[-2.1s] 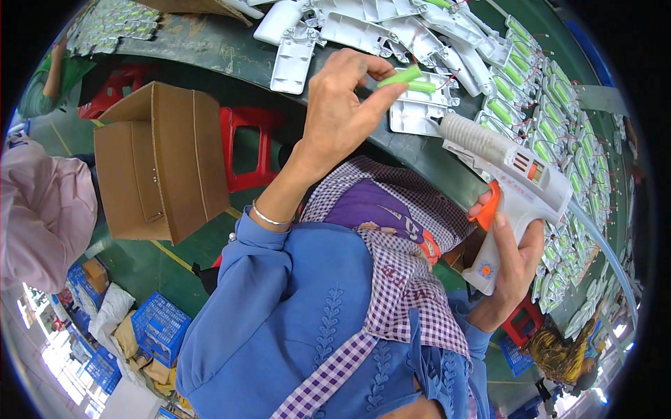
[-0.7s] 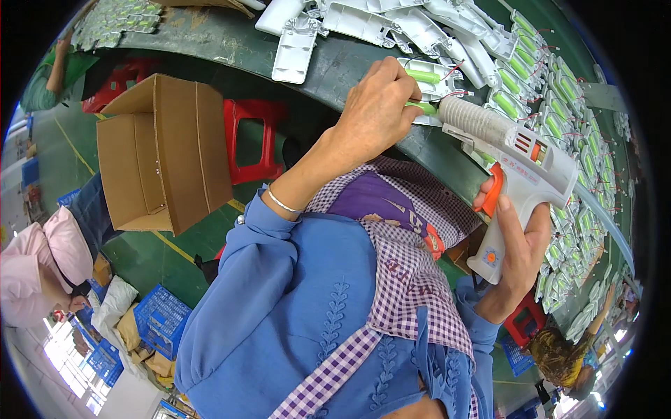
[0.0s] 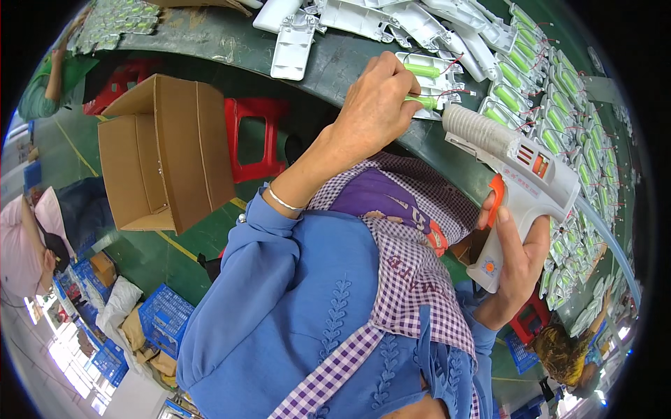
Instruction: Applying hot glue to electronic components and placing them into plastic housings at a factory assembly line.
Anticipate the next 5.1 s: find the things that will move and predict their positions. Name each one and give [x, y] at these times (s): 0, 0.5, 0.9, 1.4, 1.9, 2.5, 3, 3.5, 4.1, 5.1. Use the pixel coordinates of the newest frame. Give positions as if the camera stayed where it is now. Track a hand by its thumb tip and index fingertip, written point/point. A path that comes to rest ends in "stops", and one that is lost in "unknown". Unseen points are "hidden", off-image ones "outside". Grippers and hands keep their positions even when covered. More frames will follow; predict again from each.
white hot glue gun with orange trigger: [524, 178] [527, 195] [564, 221] [599, 303] [599, 284] [591, 224] [591, 224] [585, 222] [563, 204] [515, 149]
white housing with green battery fitted: [428, 72] [428, 72] [430, 78] [572, 101] [567, 97] hidden hidden hidden hidden hidden
white plastic housing: [426, 107] [426, 107] [423, 110] [564, 122] [560, 119] hidden hidden hidden hidden hidden
green battery with wires: [421, 102] [414, 105] [410, 107] [559, 114] hidden hidden hidden hidden hidden hidden
white plastic housing: [292, 48] [292, 48] [292, 48] [292, 48] [292, 48] [295, 42] [370, 67] [419, 119] [428, 118] [428, 118]
white plastic housing: [354, 19] [354, 19] [354, 19] [354, 19] [354, 19] [354, 19] [361, 23] [413, 80] [427, 76] [427, 76]
left hand: [419, 105]/[412, 90] [410, 92]/[409, 84] [404, 89]/[404, 84] [554, 93]/[554, 89] [550, 107]/[552, 102] [314, 63]/[289, 58] [371, 88]/[351, 66] [419, 142]/[410, 120] outside [369, 64]/[363, 52]
right hand: [504, 209]/[510, 183] [507, 230]/[514, 193] [545, 256]/[544, 211] [576, 330]/[589, 291] [576, 317]/[586, 280] [574, 261]/[575, 226] [568, 262]/[573, 219] [563, 260]/[574, 216] [544, 241]/[554, 202] [498, 185]/[506, 153]

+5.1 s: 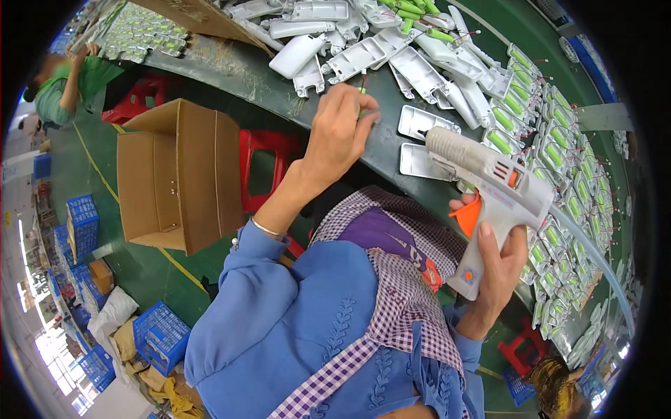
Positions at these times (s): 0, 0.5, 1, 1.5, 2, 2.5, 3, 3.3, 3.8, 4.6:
white hot glue gun with orange trigger: [501, 189] [494, 177] [507, 192] [502, 178] [496, 175] [511, 186] [513, 192] [516, 202] [514, 186] [518, 199]
green battery with wires: [362, 100] [350, 108] [362, 97] [350, 103] [360, 97] [358, 97] [425, 117] [426, 128] [426, 129] [422, 125]
left hand: [374, 112]/[368, 102] [357, 115]/[352, 89] [375, 111]/[373, 85] [554, 259]/[558, 233] [370, 127]/[365, 102] [359, 102]/[351, 91] [418, 119]/[418, 107] [420, 126]/[422, 117] [419, 127]/[423, 117] [417, 105]/[417, 91]
right hand: [484, 222]/[493, 192] [478, 206]/[483, 185] [488, 225]/[499, 193] [483, 257]/[508, 239] [481, 208]/[489, 181] [492, 214]/[497, 192] [494, 218]/[500, 197] [498, 228]/[504, 205] [496, 211]/[503, 191] [498, 229]/[503, 205]

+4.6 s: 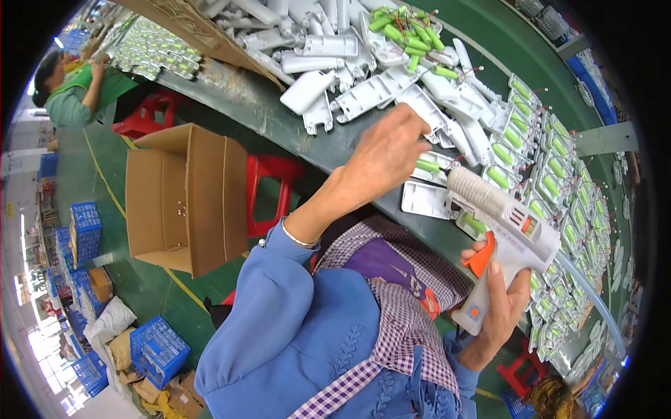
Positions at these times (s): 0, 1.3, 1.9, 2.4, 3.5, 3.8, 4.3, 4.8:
white hot glue gun with orange trigger: [514, 233] [494, 245] [495, 255] [503, 258] [509, 258] [508, 254] [508, 265] [508, 255]
green battery with wires: hidden [391, 131] [375, 162] [374, 159] [427, 196] stops
left hand: [420, 142]/[421, 128] [397, 124]/[379, 120] [370, 166]/[373, 152] [369, 165]/[369, 153] [425, 196]/[423, 185] stops
right hand: [493, 262]/[500, 238] [479, 280]/[489, 250] [476, 284]/[483, 260] [485, 283]/[492, 262] [490, 286]/[498, 263] [489, 281]/[497, 259] [488, 291]/[501, 266] [487, 285]/[499, 261]

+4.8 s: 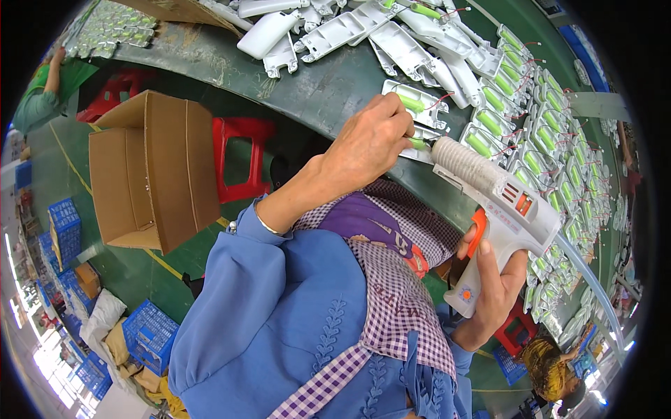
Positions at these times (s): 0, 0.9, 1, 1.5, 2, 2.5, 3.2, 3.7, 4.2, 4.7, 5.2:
white hot glue gun with orange trigger: [506, 209] [520, 225] [522, 223] [524, 229] [588, 306] [575, 318] [578, 307] [565, 265] [557, 248] [547, 234] [515, 195]
white plastic housing: [417, 147] [417, 139] [415, 139] [399, 149] [482, 168] [519, 178] [531, 176] hidden hidden hidden hidden
white plastic housing: [414, 104] [414, 104] [414, 104] [405, 117] [499, 138] [535, 158] [544, 158] hidden hidden hidden hidden
green battery with wires: [409, 103] [409, 103] [409, 103] [399, 116] [495, 132] [536, 157] [545, 156] hidden hidden hidden hidden
green battery with wires: [414, 144] [410, 137] [407, 135] [390, 145] [475, 160] [518, 173] [530, 171] hidden hidden hidden hidden
white plastic housing: [402, 50] [402, 50] [402, 50] [402, 50] [402, 50] [402, 50] [402, 50] [402, 50] [419, 49] [426, 116] [426, 116]
green battery with wires: [426, 12] [426, 12] [426, 12] [426, 12] [426, 12] [426, 12] [426, 12] [426, 12] [426, 12] [437, 11] [448, 10]
left hand: [408, 141]/[405, 130] [403, 137]/[397, 127] [400, 132]/[395, 121] [377, 130]/[381, 126] [476, 144]/[481, 138] [518, 155]/[517, 153] [528, 160]/[537, 154] [385, 77]/[388, 68] [386, 68]/[396, 63] [445, 35]/[439, 21] [445, 1]/outside
right hand: [485, 242]/[496, 215] [498, 259]/[506, 227] [503, 262]/[512, 227] [502, 263]/[511, 227] [562, 331]/[577, 296] [553, 334]/[565, 310] [556, 325]/[570, 299] [545, 288]/[552, 254] [533, 280]/[543, 243] [524, 266]/[537, 230] [498, 233]/[507, 198]

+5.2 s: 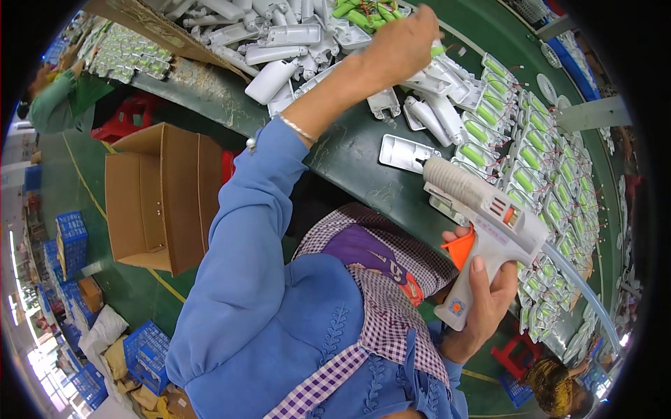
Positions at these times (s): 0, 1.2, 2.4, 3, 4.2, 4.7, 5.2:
white hot glue gun with orange trigger: [495, 222] [490, 214] [492, 210] [493, 223] [577, 321] [572, 312] [568, 277]
white plastic housing: [407, 155] [407, 155] [407, 155] [407, 155] [513, 230] [506, 232] hidden
green battery with wires: [433, 50] [339, 136] [409, 153] [411, 153] [507, 225] [504, 229] hidden
white plastic housing: hidden [427, 119] [427, 119] [427, 119] [427, 119] [427, 119] [444, 115]
left hand: [431, 41]/[426, 31] [337, 141]/[334, 127] [408, 153]/[406, 142] [407, 151]/[406, 140] [501, 201]/[500, 197] [497, 208]/[504, 203] [433, 153]/[448, 144]
right hand: [477, 259]/[489, 226] [475, 242]/[480, 222] [473, 237]/[483, 215] [472, 250]/[481, 229] [551, 372]/[569, 320] [547, 351]/[555, 312] [547, 322]/[553, 283]

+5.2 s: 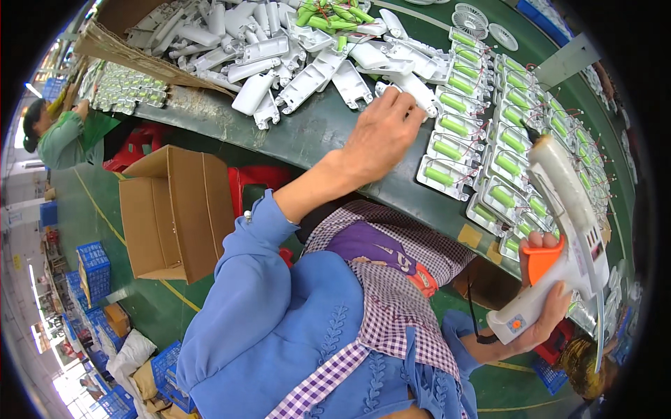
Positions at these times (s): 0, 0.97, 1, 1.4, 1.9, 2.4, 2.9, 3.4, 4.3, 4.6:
white hot glue gun with orange trigger: [579, 233] [561, 200] [559, 201] [551, 192] [550, 197] [548, 202] [536, 193] [542, 195] [460, 158] [436, 146]
white plastic housing: hidden [348, 117] [344, 122] [336, 106] [336, 106] [336, 106] [357, 123] [369, 123] stops
white plastic housing: hidden hidden hidden [318, 123] [319, 120] [322, 129] [366, 156] stops
white plastic housing: [416, 92] [411, 129] [411, 129] [411, 129] [411, 129] [411, 129] [411, 129] [411, 129] [411, 129] hidden
green battery with wires: [342, 43] [342, 43] [342, 43] [342, 43] [342, 43] [342, 43] [342, 43] [327, 74] [303, 130] [307, 139]
left hand: [414, 132]/[426, 119] [330, 96]/[328, 81] [323, 104]/[320, 90] [313, 109]/[300, 106] [327, 139]/[312, 115] [371, 151]/[368, 139] [368, 143]/[359, 137] [369, 52]/[364, 48] [310, 136]/[302, 133] [313, 147]/[304, 137]
right hand: [563, 285]/[564, 244] [552, 250]/[540, 212] [551, 249]/[538, 211] [543, 244]/[534, 207] [543, 247]/[532, 209] [539, 253]/[535, 215] [528, 243]/[524, 205] [525, 232]/[528, 198] [455, 200]/[458, 170] [425, 182]/[434, 154]

